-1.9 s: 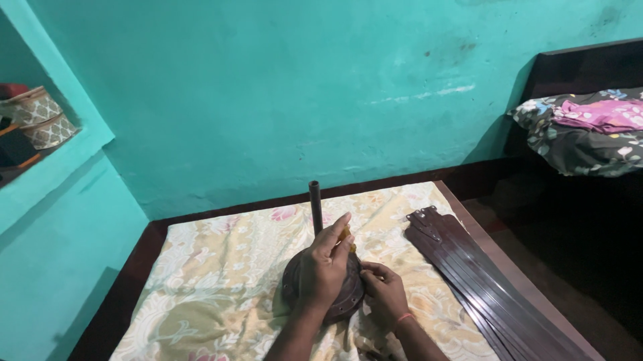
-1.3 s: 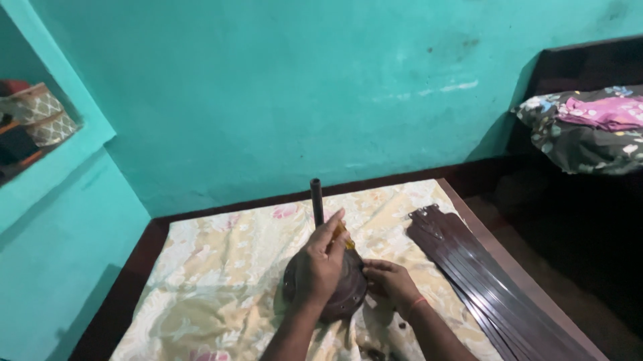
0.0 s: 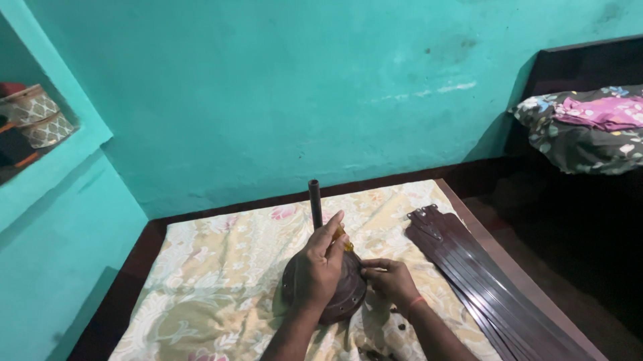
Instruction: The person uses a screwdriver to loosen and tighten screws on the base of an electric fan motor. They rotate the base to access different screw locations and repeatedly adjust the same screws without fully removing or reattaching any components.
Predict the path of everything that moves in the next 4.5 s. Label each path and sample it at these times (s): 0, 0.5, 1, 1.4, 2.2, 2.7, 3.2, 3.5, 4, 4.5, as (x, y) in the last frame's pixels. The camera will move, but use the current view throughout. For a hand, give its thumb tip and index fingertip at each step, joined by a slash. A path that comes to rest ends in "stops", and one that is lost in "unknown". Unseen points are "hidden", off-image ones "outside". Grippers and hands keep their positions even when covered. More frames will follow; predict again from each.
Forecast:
yellow-handled screwdriver: (348, 246) (348, 248) (339, 251) (298, 244) (299, 276) (299, 292) (301, 296) (299, 296) (276, 273) (343, 251)
left hand: (344, 240)/(341, 213) (343, 242)/(339, 215) (333, 242)/(329, 218) (306, 246)/(299, 224) (341, 312)/(301, 261) (329, 327)/(286, 267) (334, 326)/(284, 272) (329, 320)/(284, 269) (287, 271)/(280, 261) (340, 239)/(332, 225)
right hand: (366, 273)/(362, 267) (366, 274)/(361, 268) (366, 270)/(362, 265) (365, 271)/(361, 268) (378, 255)/(373, 253) (359, 281)/(353, 277) (359, 278)/(356, 294) (358, 279)/(358, 297) (362, 280)/(360, 285) (360, 284)/(364, 267)

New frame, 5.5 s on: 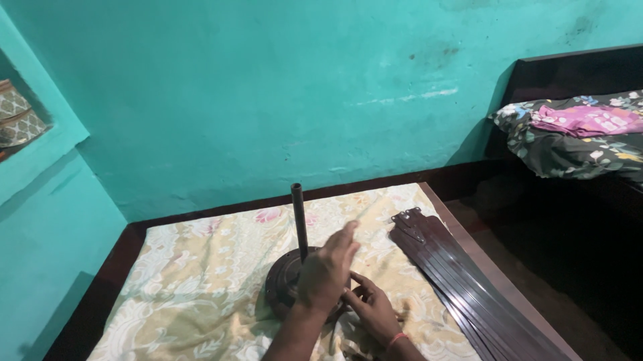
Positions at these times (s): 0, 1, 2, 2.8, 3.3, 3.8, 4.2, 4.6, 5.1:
yellow-handled screwdriver: hidden (340, 240) (335, 244) (336, 238) (339, 236) (329, 241) (264, 275) (270, 295) (265, 297)
left hand: (359, 247)/(355, 222) (352, 241)/(336, 210) (341, 244)/(330, 215) (344, 241)/(334, 213) (347, 238)/(340, 207) (336, 239)/(322, 211) (289, 289)/(260, 247) (297, 334)/(257, 268) (291, 331)/(260, 271)
right hand: (343, 292)/(348, 274) (338, 300)/(348, 277) (341, 296)/(349, 273) (332, 313)/(347, 271) (332, 317)/(351, 269) (332, 316)/(349, 269) (329, 321)/(353, 268) stops

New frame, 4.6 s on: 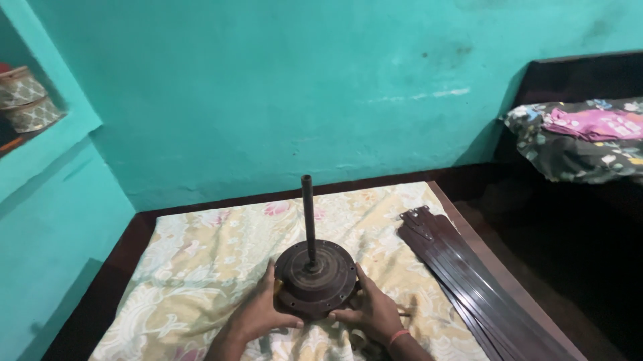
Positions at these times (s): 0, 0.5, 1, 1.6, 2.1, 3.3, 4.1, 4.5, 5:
yellow-handled screwdriver: (277, 287) (272, 289) (271, 288) (270, 287) (268, 286) (342, 239) (341, 229) (242, 273) (244, 317)
left hand: (303, 327)/(265, 260) (297, 324)/(267, 264) (296, 321)/(269, 261) (296, 320)/(268, 262) (293, 319)/(268, 263) (346, 222)/(337, 215) (348, 230)/(334, 202) (239, 263)/(221, 249) (225, 294)/(222, 290)
right hand: (333, 316)/(359, 260) (334, 316)/(356, 262) (335, 315)/(357, 263) (333, 315)/(355, 259) (335, 315)/(355, 261) (327, 320)/(355, 261) (343, 306)/(360, 272) (380, 280)/(374, 271) (356, 264)/(355, 253)

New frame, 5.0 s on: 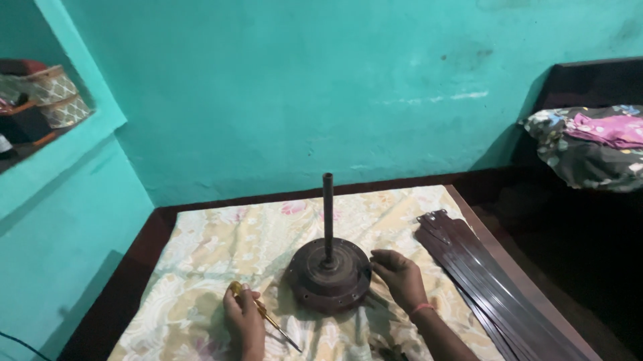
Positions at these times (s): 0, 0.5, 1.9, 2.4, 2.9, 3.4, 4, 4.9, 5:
yellow-handled screwdriver: (262, 312) (266, 311) (267, 310) (267, 313) (273, 315) (275, 315) (294, 285) (294, 293) (289, 280)
left hand: (245, 288)/(241, 285) (252, 288)/(245, 285) (254, 285)/(247, 281) (252, 287)/(244, 283) (260, 286)/(251, 274) (261, 283)/(257, 272) (317, 293)/(279, 261) (306, 293)/(282, 272) (288, 283)/(284, 272)
right hand: (374, 265)/(373, 253) (370, 272)/(371, 260) (381, 278)/(371, 252) (375, 282)/(375, 260) (373, 283)/(375, 259) (374, 285)/(367, 268) (351, 310)/(365, 263) stops

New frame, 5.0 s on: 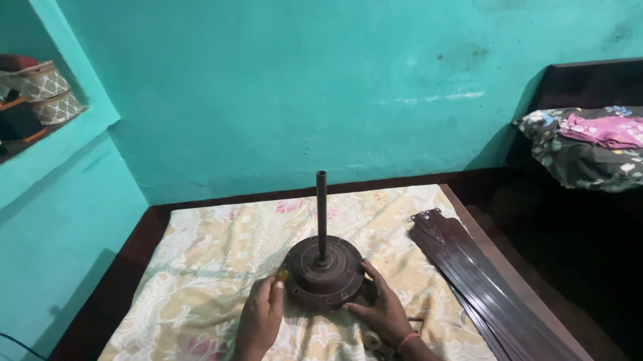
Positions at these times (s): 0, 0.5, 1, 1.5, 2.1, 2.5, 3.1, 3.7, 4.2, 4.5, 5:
yellow-handled screwdriver: (281, 278) (342, 232) (353, 235) (353, 235) (354, 236) (359, 235) (358, 234) (354, 236) (359, 231) stops
left hand: (281, 281)/(276, 270) (339, 226)/(328, 202) (354, 226)/(346, 203) (355, 227)/(347, 204) (359, 229)/(348, 206) (365, 230)/(353, 207) (360, 226)/(349, 203) (357, 227)/(346, 204) (366, 229)/(360, 201) stops

